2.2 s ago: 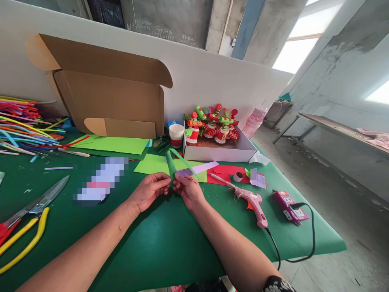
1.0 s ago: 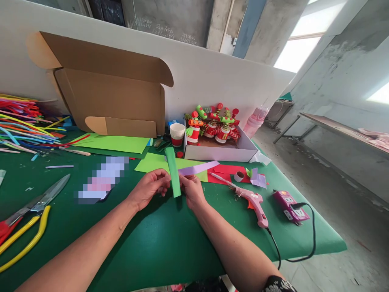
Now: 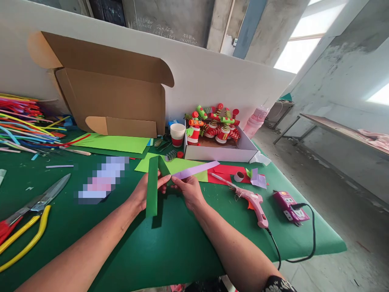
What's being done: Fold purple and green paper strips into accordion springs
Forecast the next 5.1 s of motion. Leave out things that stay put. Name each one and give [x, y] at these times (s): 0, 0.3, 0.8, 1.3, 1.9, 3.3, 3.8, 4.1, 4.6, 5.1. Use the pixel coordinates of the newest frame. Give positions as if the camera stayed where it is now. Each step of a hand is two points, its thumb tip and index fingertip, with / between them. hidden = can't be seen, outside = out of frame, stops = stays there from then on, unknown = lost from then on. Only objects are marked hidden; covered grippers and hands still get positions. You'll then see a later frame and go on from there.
green paper strip: [153, 177] [155, 181] [164, 158] [157, 160] [156, 158] [136, 167] [136, 166] [137, 167] stops
purple paper strip: [195, 170] [195, 170] [195, 171] [190, 168] [170, 154] [177, 153] [175, 157] [175, 157] [180, 159] [187, 163]
left hand: [175, 175]/[165, 179] [172, 173]/[164, 176] [161, 162]/[159, 168] [171, 174]/[166, 174] [173, 180]/[168, 181] [171, 175]/[171, 175] [172, 179]/[171, 181] [170, 178]/[168, 182] [170, 177]/[173, 182] [168, 179]/[178, 178]
right hand: [169, 177]/[172, 178] [167, 180]/[170, 181] [173, 176]/[177, 176] [177, 170]/[180, 171] [162, 188]/[156, 186] [170, 176]/[172, 180] [165, 179]/[169, 184] [165, 178]/[169, 183] [169, 177]/[170, 182] [175, 178]/[173, 178]

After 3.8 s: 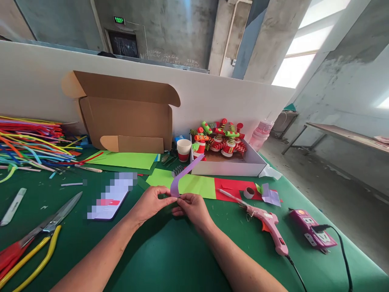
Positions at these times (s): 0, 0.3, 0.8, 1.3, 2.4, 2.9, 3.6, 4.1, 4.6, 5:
green paper strip: [143, 184] [145, 185] [146, 186] [144, 187] [169, 177] [163, 185] stops
purple paper strip: [182, 174] [182, 174] [186, 176] [194, 180] [171, 236] [143, 250] [142, 258] [133, 261] [130, 261] [129, 263]
left hand: [179, 197]/[178, 199] [177, 196]/[175, 199] [177, 194]/[179, 200] [174, 196]/[185, 196] [176, 192]/[184, 194] [184, 195]/[179, 208] [185, 197]/[180, 208] [183, 197]/[178, 210] stops
right hand: [172, 197]/[176, 201] [172, 196]/[176, 201] [175, 194]/[177, 200] [182, 196]/[179, 196] [197, 180]/[198, 182] [180, 192]/[179, 194] [181, 193]/[183, 197] [180, 192]/[179, 197] [180, 194]/[181, 197] [181, 190]/[181, 200]

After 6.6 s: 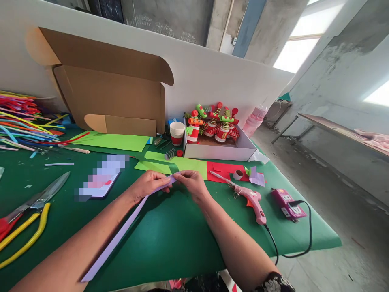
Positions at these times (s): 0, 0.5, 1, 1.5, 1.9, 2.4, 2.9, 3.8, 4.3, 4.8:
green paper strip: [158, 162] [158, 164] [185, 161] [162, 158] [163, 160] [167, 163] [171, 164] [172, 221] [165, 226] [174, 175]
purple paper strip: [128, 225] [118, 221] [165, 172] [130, 180] [128, 181] [119, 195] [117, 188] [121, 182] [123, 180] [153, 143]
left hand: [175, 180]/[173, 188] [173, 173]/[171, 184] [158, 170]/[158, 174] [172, 172]/[169, 175] [172, 174]/[166, 180] [169, 174]/[172, 179] [164, 178]/[173, 180] [169, 174]/[166, 179] [169, 180]/[166, 188] [175, 187]/[169, 193]
right hand: [171, 174]/[173, 178] [170, 176]/[174, 179] [183, 165]/[187, 169] [168, 176]/[173, 178] [168, 174]/[169, 180] [173, 174]/[175, 177] [176, 171]/[178, 176] [170, 176]/[170, 176] [170, 186]/[170, 186] [180, 169]/[186, 172]

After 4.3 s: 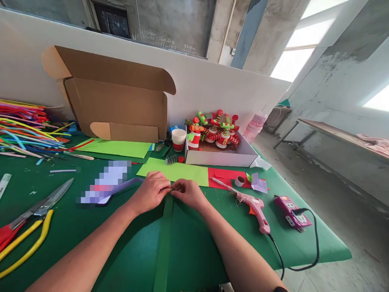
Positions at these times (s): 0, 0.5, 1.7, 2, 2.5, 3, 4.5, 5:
green paper strip: [165, 235] [175, 182] [140, 177] [137, 177] [137, 179] [132, 183] [177, 165] [184, 164]
purple paper strip: [125, 187] [155, 149] [170, 163] [170, 166] [168, 162] [155, 161] [141, 216] [157, 173]
left hand: [171, 187]/[168, 195] [176, 193]/[170, 200] [172, 181]/[168, 185] [174, 181]/[170, 186] [171, 181]/[170, 185] [167, 183]/[173, 189] [166, 178]/[166, 185] [178, 185]/[175, 194]
right hand: [172, 193]/[171, 193] [181, 175]/[187, 178] [169, 185]/[171, 188] [167, 185]/[169, 188] [169, 183]/[172, 187] [172, 182]/[174, 186] [179, 177]/[183, 177] [180, 173]/[184, 175]

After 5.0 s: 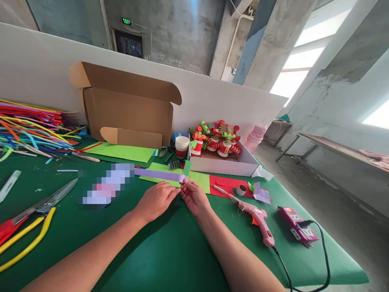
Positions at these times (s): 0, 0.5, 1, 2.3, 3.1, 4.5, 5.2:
green paper strip: [187, 168] [181, 167] [178, 170] [182, 175] [199, 180] [188, 184] [192, 184]
purple paper strip: [160, 175] [152, 161] [128, 170] [132, 169] [154, 155] [166, 156] [176, 174]
left hand: [180, 188]/[177, 198] [180, 181]/[178, 180] [176, 179]/[171, 179] [178, 187]/[173, 184] [174, 185]/[169, 182] [175, 183]/[170, 187] [181, 189]/[177, 189]
right hand: [183, 176]/[187, 179] [176, 181]/[180, 183] [171, 181]/[175, 182] [173, 186]/[177, 187] [196, 172]/[193, 176] [172, 183]/[176, 194] [175, 182]/[178, 192]

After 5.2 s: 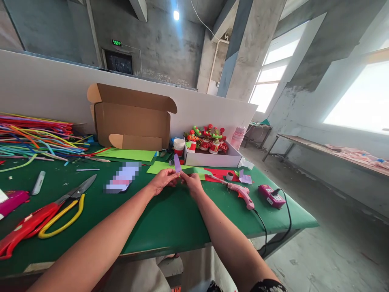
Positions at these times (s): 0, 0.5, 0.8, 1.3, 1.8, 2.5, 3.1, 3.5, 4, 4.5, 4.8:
green paper strip: [190, 170] [188, 170] [190, 171] [193, 177] [186, 185] [180, 185] [152, 165] [151, 165] [154, 170] [155, 170] [158, 159]
left hand: [183, 174]/[179, 177] [179, 172]/[174, 173] [181, 173]/[175, 174] [182, 173]/[175, 175] [181, 176]/[176, 176] [181, 171]/[177, 172] [180, 170]/[175, 175] [180, 171]/[175, 176] [179, 170]/[175, 177] [179, 170]/[175, 177] [179, 167]/[176, 176]

